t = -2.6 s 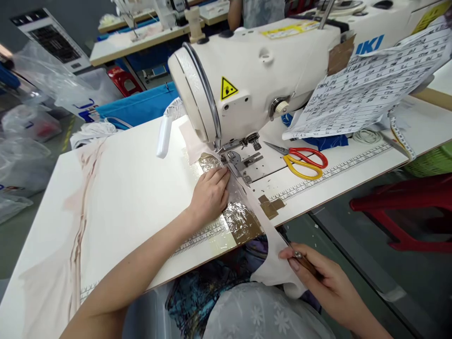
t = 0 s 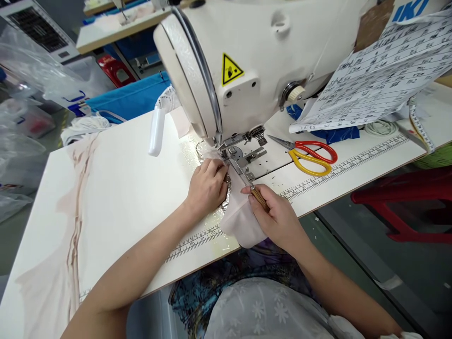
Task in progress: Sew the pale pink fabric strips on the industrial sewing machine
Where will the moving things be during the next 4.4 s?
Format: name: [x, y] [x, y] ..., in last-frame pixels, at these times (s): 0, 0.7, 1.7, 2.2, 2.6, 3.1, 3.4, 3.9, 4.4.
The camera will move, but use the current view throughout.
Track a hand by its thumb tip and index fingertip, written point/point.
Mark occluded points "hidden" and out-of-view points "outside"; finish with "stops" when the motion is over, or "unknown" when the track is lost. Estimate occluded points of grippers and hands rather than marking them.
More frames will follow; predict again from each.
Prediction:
pale pink fabric strip: [239, 209] [227, 210] [230, 194] [229, 195] [229, 194] [229, 193] [233, 196] [245, 211] [245, 209]
wooden-handled awl: [254, 191] [241, 215] [244, 180] [243, 180] [242, 178] [240, 177] [248, 185] [277, 227] [268, 218]
left hand: [223, 178]/[228, 168] [220, 164]/[222, 168] [224, 164]/[219, 171] [221, 165]/[219, 170] [221, 166]/[221, 167] [221, 166]/[223, 169] [217, 172]/[230, 171] [228, 182]/[237, 172] [228, 184]/[236, 168]
right hand: [252, 196]/[243, 194] [243, 218]/[231, 207] [247, 184]/[241, 178] [245, 183]/[240, 177] [245, 184]/[240, 176] [246, 182]/[241, 177] [256, 193]/[250, 186] [282, 231]/[270, 225] [278, 224]/[266, 216]

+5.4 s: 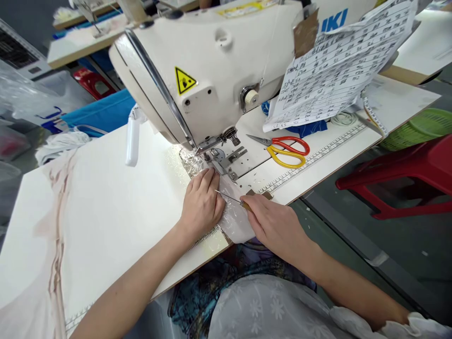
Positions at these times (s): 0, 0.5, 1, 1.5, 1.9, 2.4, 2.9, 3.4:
pale pink fabric strip: [230, 202] [224, 198] [213, 195] [217, 196] [192, 170] [185, 168] [182, 167] [172, 164]
wooden-handled awl: [241, 202] [236, 200] [232, 202] [242, 206] [255, 198] [258, 198] [259, 198] [254, 199]
left hand: [219, 191]/[220, 174] [218, 192]/[220, 173] [205, 184]/[211, 169] [216, 189]/[220, 175] [220, 191]/[221, 176] [221, 191]/[223, 177] [222, 192]/[223, 177] [218, 185]/[217, 171]
right hand: [251, 207]/[242, 201] [245, 204]/[237, 200] [239, 208]/[231, 202] [247, 211]/[238, 205] [258, 205]/[251, 199] [259, 205]/[253, 199] [259, 204]/[253, 200] [250, 203]/[245, 190]

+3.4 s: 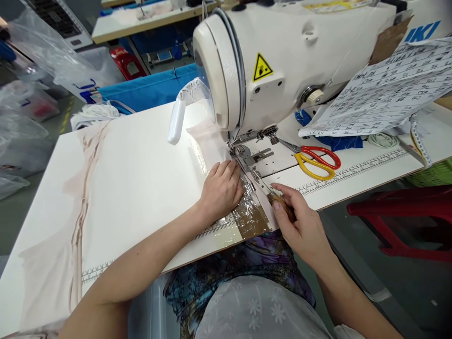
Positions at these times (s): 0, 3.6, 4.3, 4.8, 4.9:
pale pink fabric strip: [211, 149] [207, 139] stops
pale pink fabric strip: hidden [54, 251] [127, 232] [209, 221] [228, 225]
wooden-handled awl: [280, 200] [234, 273] [206, 222] [284, 244] [298, 249]
left hand: [241, 180]/[241, 167] [45, 276]/[44, 269] [135, 254]/[148, 251] [163, 217]/[173, 216] [160, 200]/[169, 198]
right hand: [275, 203]/[270, 189] [227, 282]/[212, 276] [191, 235]/[187, 216] [273, 252]/[261, 247] [287, 258]/[274, 250]

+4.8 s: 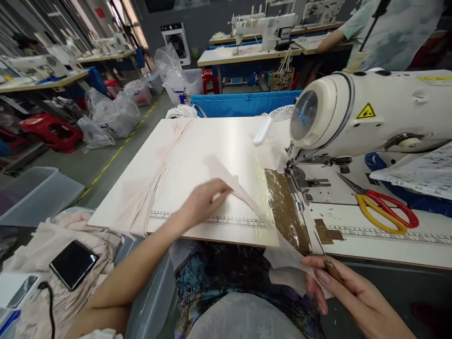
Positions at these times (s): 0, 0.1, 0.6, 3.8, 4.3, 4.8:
pale pink fabric strip: [260, 213] [272, 226] [303, 254] [321, 244] [316, 229] [310, 219]
wooden-handled awl: [329, 265] [342, 280] [385, 324] hidden [393, 325] [361, 285]
left hand: [228, 194]/[232, 197] [222, 182]/[226, 184] [254, 202]/[247, 182] [298, 204]/[291, 192] [300, 203]/[291, 192] [295, 197]/[291, 189]
right hand: [315, 266]/[299, 260] [328, 281]/[310, 272] [363, 325]/[342, 308] unknown

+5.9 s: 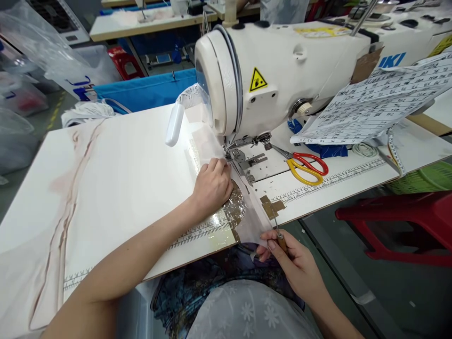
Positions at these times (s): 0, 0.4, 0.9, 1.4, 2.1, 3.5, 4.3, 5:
pale pink fabric strip: [251, 209] [247, 208] [245, 205] [246, 203] [254, 206] [239, 205] [267, 225] [271, 233]
wooden-handled awl: [281, 241] [283, 246] [274, 239] [278, 246] [273, 216] [240, 179] [298, 268] [295, 257]
left hand: [229, 176]/[230, 169] [232, 181]/[234, 171] [236, 184]/[237, 175] [234, 181]/[234, 173] [227, 163]/[226, 166] [227, 163]/[225, 166] [231, 177]/[237, 172] [225, 181]/[236, 171]
right hand: [269, 238]/[262, 240] [270, 243]/[263, 246] [262, 236]/[255, 238] [267, 244]/[256, 243] [269, 219]/[258, 212] [246, 184]/[241, 177] [293, 272]/[279, 265] [289, 259]/[279, 257]

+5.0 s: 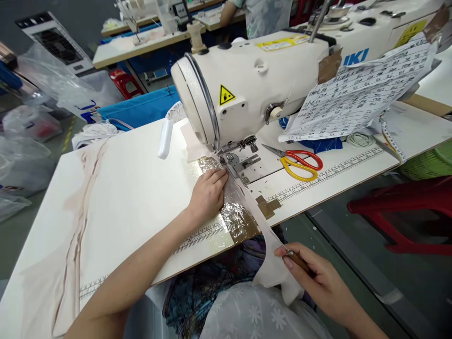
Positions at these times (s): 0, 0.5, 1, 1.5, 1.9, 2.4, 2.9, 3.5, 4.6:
pale pink fabric strip: [267, 233] [256, 234] [252, 217] [246, 220] [241, 216] [237, 212] [234, 211] [231, 209] [228, 195]
wooden-handled awl: [292, 255] [279, 244] [269, 218] [265, 211] [258, 205] [252, 197] [249, 199] [247, 211] [239, 181]
left hand: [220, 185]/[231, 175] [218, 185]/[230, 173] [220, 177]/[230, 173] [215, 179]/[227, 171] [217, 180]/[226, 171] [221, 183]/[229, 176] [221, 181]/[226, 169] [221, 166]/[222, 171] [220, 168]/[220, 170]
right hand: [286, 257]/[277, 256] [268, 246]/[262, 250] [263, 221]/[254, 220] [259, 213]/[251, 211] [254, 206]/[246, 205] [248, 199]/[241, 199] [246, 202]/[238, 197] [241, 213]/[235, 204] [240, 185]/[237, 180]

